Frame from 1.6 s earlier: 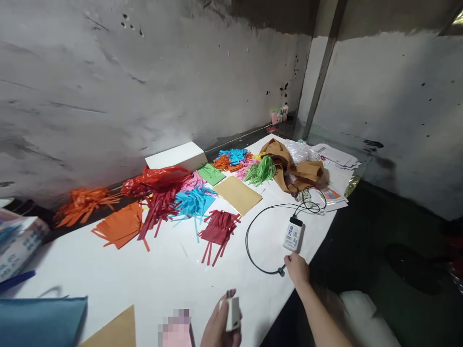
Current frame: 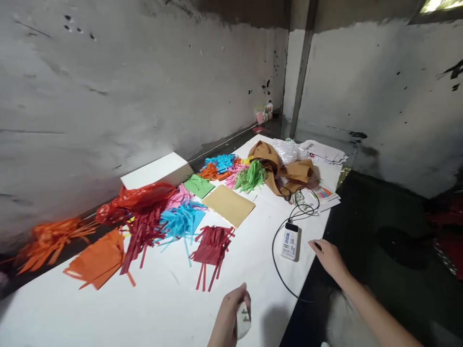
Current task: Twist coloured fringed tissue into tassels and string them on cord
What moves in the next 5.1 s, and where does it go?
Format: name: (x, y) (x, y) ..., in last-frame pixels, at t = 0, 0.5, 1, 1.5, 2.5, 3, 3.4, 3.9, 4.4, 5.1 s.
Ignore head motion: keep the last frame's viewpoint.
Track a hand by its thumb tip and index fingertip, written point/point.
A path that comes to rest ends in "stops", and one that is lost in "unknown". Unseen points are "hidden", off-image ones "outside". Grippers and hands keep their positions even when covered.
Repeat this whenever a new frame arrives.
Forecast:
white USB wall charger: (242, 320) hidden hidden hidden hidden (258, 240) (257, 234) (258, 240) (259, 229) (261, 233)
black charging cable: (278, 236) (314, 225) (310, 219) (308, 220) (290, 206) (280, 195) (280, 196) (288, 207) (291, 206) (290, 213)
white power bank with black end: (291, 242) (290, 230) (285, 226) (279, 229) (261, 238) (261, 219) stops
left hand: (248, 278)/(250, 303) (294, 245)/(285, 231) (284, 244)/(279, 231) (279, 250)/(272, 237) (265, 245)/(253, 241) (247, 227)/(256, 231) (248, 219)/(257, 231) (249, 227)/(256, 235) (252, 216)/(258, 225) (254, 224)/(257, 231)
right hand: (305, 241)/(305, 245) (288, 226)/(287, 224) (288, 222)/(286, 221) (283, 224)/(283, 224) (277, 217)/(269, 210) (271, 230)/(269, 236) (271, 239)/(267, 244) (282, 214)/(277, 211) (280, 221)/(272, 225) (279, 229)/(270, 238)

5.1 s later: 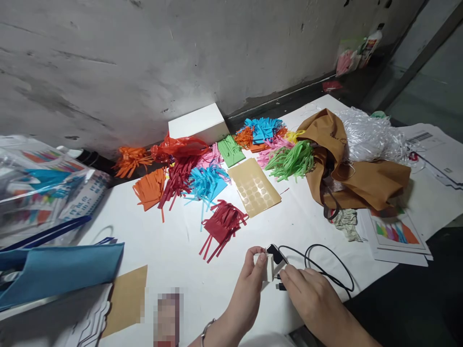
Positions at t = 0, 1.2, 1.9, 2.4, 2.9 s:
white USB wall charger: (268, 267) (260, 279) (266, 286) (241, 267) hidden
black charging cable: (326, 265) (298, 320) (302, 331) (304, 301) (295, 309)
left hand: (263, 252)/(265, 256) (263, 283)/(267, 275) (266, 289)/(271, 284) (242, 249)/(246, 258) (270, 271)/(267, 254)
right hand: (296, 281)/(278, 282) (280, 293)/(285, 303) (280, 303)/(282, 305) (294, 247)/(299, 256) (297, 248)/(293, 258)

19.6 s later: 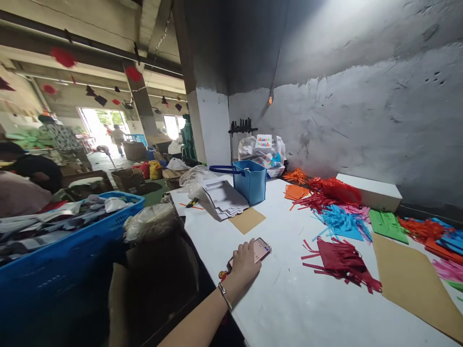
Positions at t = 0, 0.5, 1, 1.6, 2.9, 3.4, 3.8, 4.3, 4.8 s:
smartphone in pink case: (251, 254) (232, 243) (237, 223) stops
dark red fringed tissue stack: (341, 260) (341, 260) (341, 260) (352, 267) (385, 320) (388, 325) (381, 323) (383, 329) (385, 341)
left hand: (254, 262)/(253, 240) (231, 251)/(229, 226) (265, 238)/(265, 227) (342, 258)/(346, 252) (384, 304)/(383, 299) (389, 311)/(399, 310) (387, 307)/(396, 308) (387, 306)/(400, 309) (397, 315)/(393, 323)

